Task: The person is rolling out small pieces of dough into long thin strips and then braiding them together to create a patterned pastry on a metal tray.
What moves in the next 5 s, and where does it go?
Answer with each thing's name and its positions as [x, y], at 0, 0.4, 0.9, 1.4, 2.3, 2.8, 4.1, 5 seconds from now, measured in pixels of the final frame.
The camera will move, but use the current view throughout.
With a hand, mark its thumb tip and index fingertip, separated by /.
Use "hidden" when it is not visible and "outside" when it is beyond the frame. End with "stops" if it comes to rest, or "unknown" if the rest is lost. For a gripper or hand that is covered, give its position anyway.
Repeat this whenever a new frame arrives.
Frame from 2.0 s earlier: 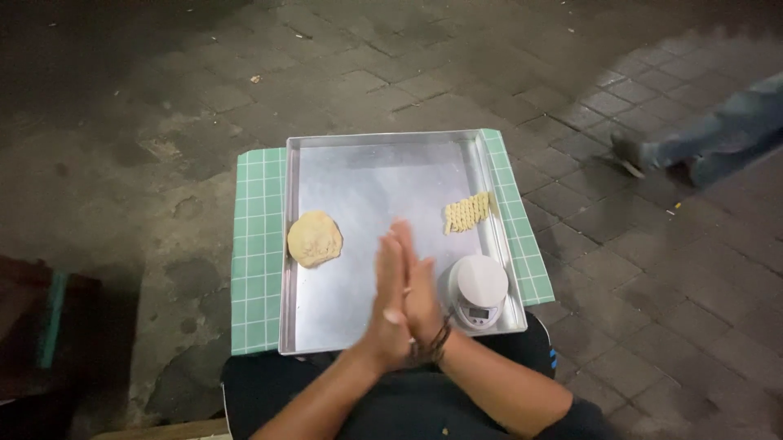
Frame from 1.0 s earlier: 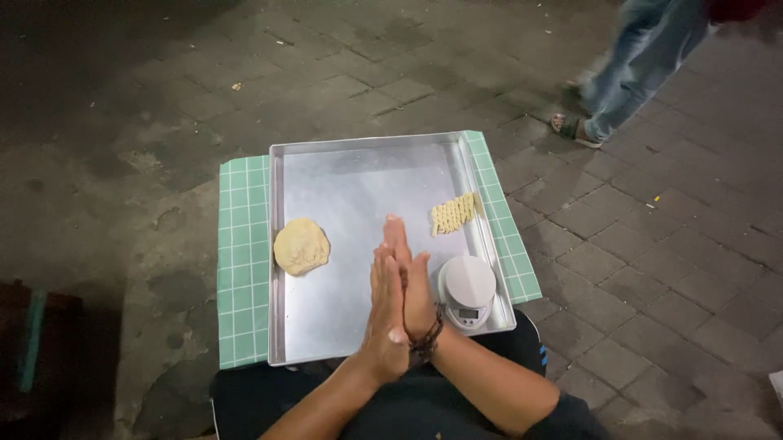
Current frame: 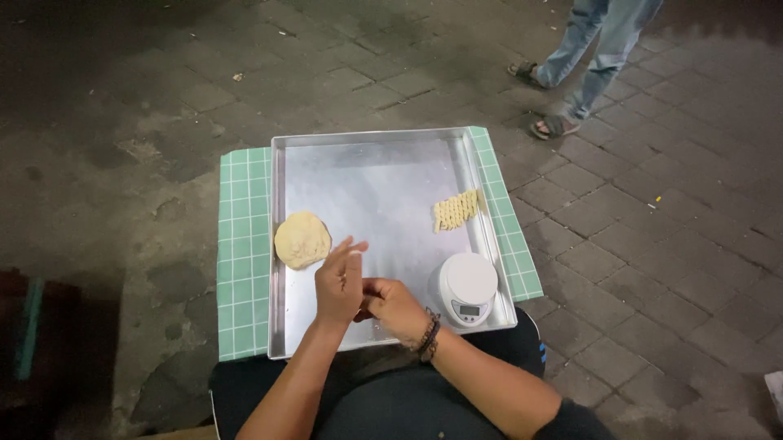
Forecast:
thin strip of dough: hidden [378, 295] [379, 296] [386, 284] [384, 291] hidden [382, 286] [397, 298]
left hand: [355, 256]/[365, 245] [369, 295]/[372, 288] [362, 297]/[366, 299] [374, 302]/[372, 296] [368, 303]/[370, 288] [381, 322]/[378, 284] [366, 291]/[367, 289] [378, 303]/[377, 303]
right hand: [353, 294]/[345, 285] [374, 302]/[376, 290] [390, 294]/[383, 286] [403, 289]/[402, 280] [396, 283]/[388, 279] [367, 318]/[378, 281] [391, 286]/[394, 286] [414, 301]/[408, 293]

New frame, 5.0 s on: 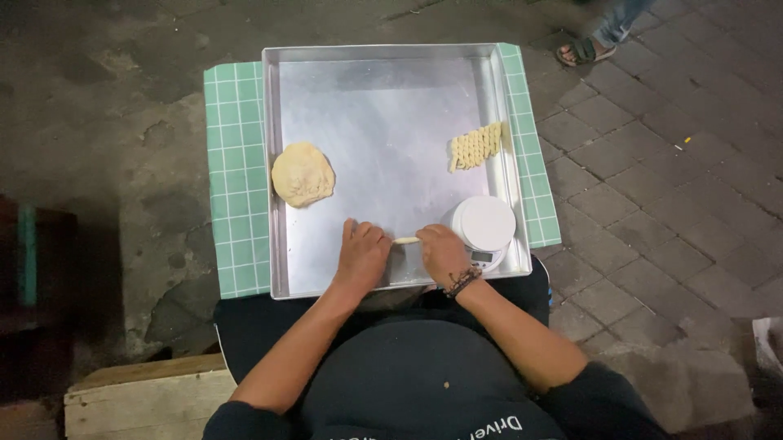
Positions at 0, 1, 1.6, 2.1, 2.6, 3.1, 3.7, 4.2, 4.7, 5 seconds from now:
thin strip of dough: [406, 240] hidden [400, 196] [384, 222] [386, 244] [379, 243] [385, 217] [390, 196] [383, 237] [389, 235]
left hand: [386, 245]/[385, 245] [345, 250]/[341, 241] [348, 253]/[337, 240] [352, 252]/[350, 234] [368, 244]/[367, 246] [361, 246]/[362, 243] [328, 246]/[321, 234] [326, 246]/[321, 237] [330, 247]/[327, 239] [332, 250]/[330, 240]
right hand: [423, 243]/[418, 234] [362, 243]/[385, 207] [394, 139]/[402, 123] [385, 225]/[383, 221] [390, 252]/[391, 241] [386, 243]/[390, 225] [345, 204]/[368, 169] [391, 164]/[395, 152] [385, 243]/[384, 238] [397, 234]/[390, 221]

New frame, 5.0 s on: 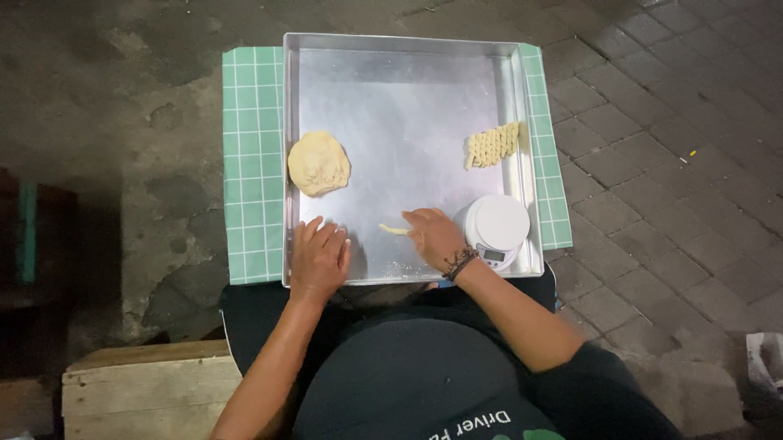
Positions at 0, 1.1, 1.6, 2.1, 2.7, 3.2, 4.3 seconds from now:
thin strip of dough: [403, 231] [404, 186] [405, 199] [401, 234] [394, 231] [394, 203] [393, 229]
left hand: [347, 243]/[345, 233] [344, 242]/[342, 233] [351, 241]/[350, 231] [386, 235]/[385, 235] [393, 265]/[390, 236] [395, 211]/[384, 172] [383, 253]/[384, 231]
right hand: [410, 231]/[404, 217] [391, 139]/[402, 116] [399, 202]/[403, 199] [411, 239]/[410, 229] [382, 270]/[396, 235] [386, 207]/[406, 174] [403, 250]/[403, 229]

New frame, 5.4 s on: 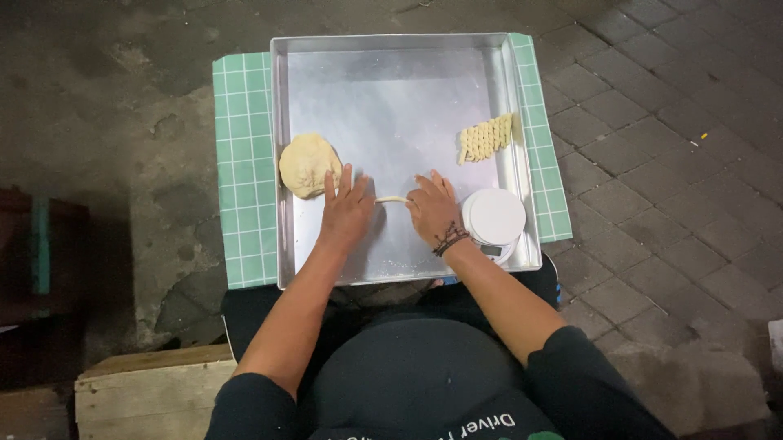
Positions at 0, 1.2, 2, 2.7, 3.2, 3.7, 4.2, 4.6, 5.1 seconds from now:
thin strip of dough: [391, 198] [404, 229] [387, 203] [396, 207] [400, 228] [391, 207] [396, 202] [394, 231] [398, 227]
left hand: [373, 203]/[370, 196] [387, 253]/[383, 229] [386, 226]/[381, 194] [375, 214]/[373, 199] [377, 246]/[380, 227] [389, 226]/[383, 192] [371, 212]/[370, 204] [364, 233]/[365, 227] [387, 255]/[393, 229]
right hand: [404, 200]/[410, 194] [430, 231]/[424, 220] [375, 220]/[394, 189] [410, 208]/[417, 206] [417, 235]/[416, 219] [381, 225]/[398, 189] [420, 207]/[421, 199] [423, 233]/[426, 229] [403, 250]/[403, 224]

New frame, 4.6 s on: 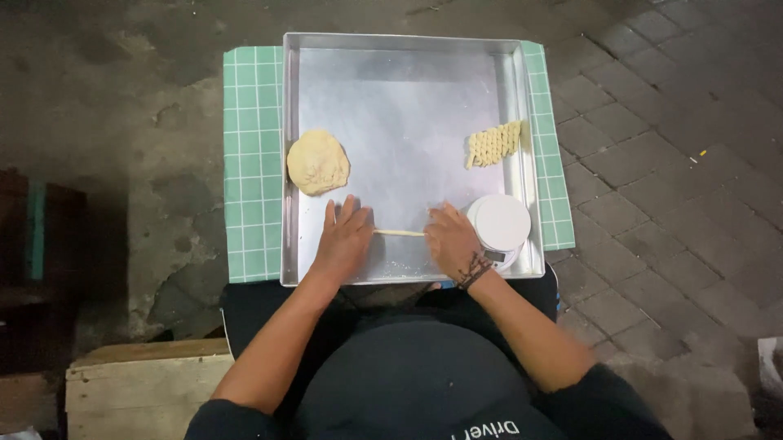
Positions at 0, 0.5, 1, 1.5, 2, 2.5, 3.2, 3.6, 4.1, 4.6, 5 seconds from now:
thin strip of dough: [399, 232] [403, 229] [403, 206] [406, 209] [402, 225] [398, 208] [398, 203] [402, 235] [399, 234] [393, 217] [388, 204]
left hand: [369, 233]/[369, 227] [391, 256]/[398, 230] [402, 228]/[392, 189] [379, 212]/[379, 209] [376, 241]/[376, 223] [391, 230]/[391, 196] [370, 209]/[368, 203] [366, 244]/[371, 232] [380, 256]/[380, 238] [390, 257]/[391, 221] [399, 217]/[379, 174]
right hand: [428, 236]/[430, 232] [407, 252]/[408, 226] [395, 215]/[413, 184] [433, 216]/[436, 210] [429, 233]/[427, 217] [386, 231]/[405, 199] [421, 209]/[426, 208] [435, 238]/[435, 229] [453, 235]/[451, 230] [384, 259]/[399, 220] [393, 202]/[408, 169]

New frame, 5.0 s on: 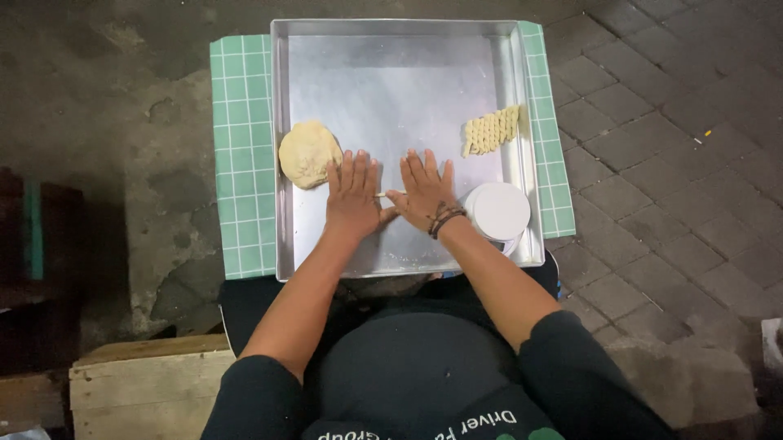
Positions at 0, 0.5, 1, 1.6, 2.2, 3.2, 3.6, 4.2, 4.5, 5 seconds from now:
thin strip of dough: [383, 194] [393, 202] [397, 220] [389, 195] [396, 197] [392, 197] [391, 197] [393, 211] [393, 220] [393, 212]
left hand: [394, 207]/[373, 163] [364, 204]/[362, 201] [373, 236]/[375, 218] [386, 210]/[379, 171] [367, 203]/[363, 198] [386, 242]/[386, 206] [396, 219]/[380, 172] [359, 212]/[355, 208] [355, 228]/[354, 222] [387, 250]/[389, 212]
right hand: [388, 192]/[403, 157] [415, 203]/[420, 202] [419, 228]/[417, 214] [379, 208]/[400, 172] [418, 199]/[423, 198] [381, 241]/[394, 203] [385, 200]/[400, 166] [420, 212]/[428, 213] [431, 224]/[429, 217] [384, 250]/[395, 213]

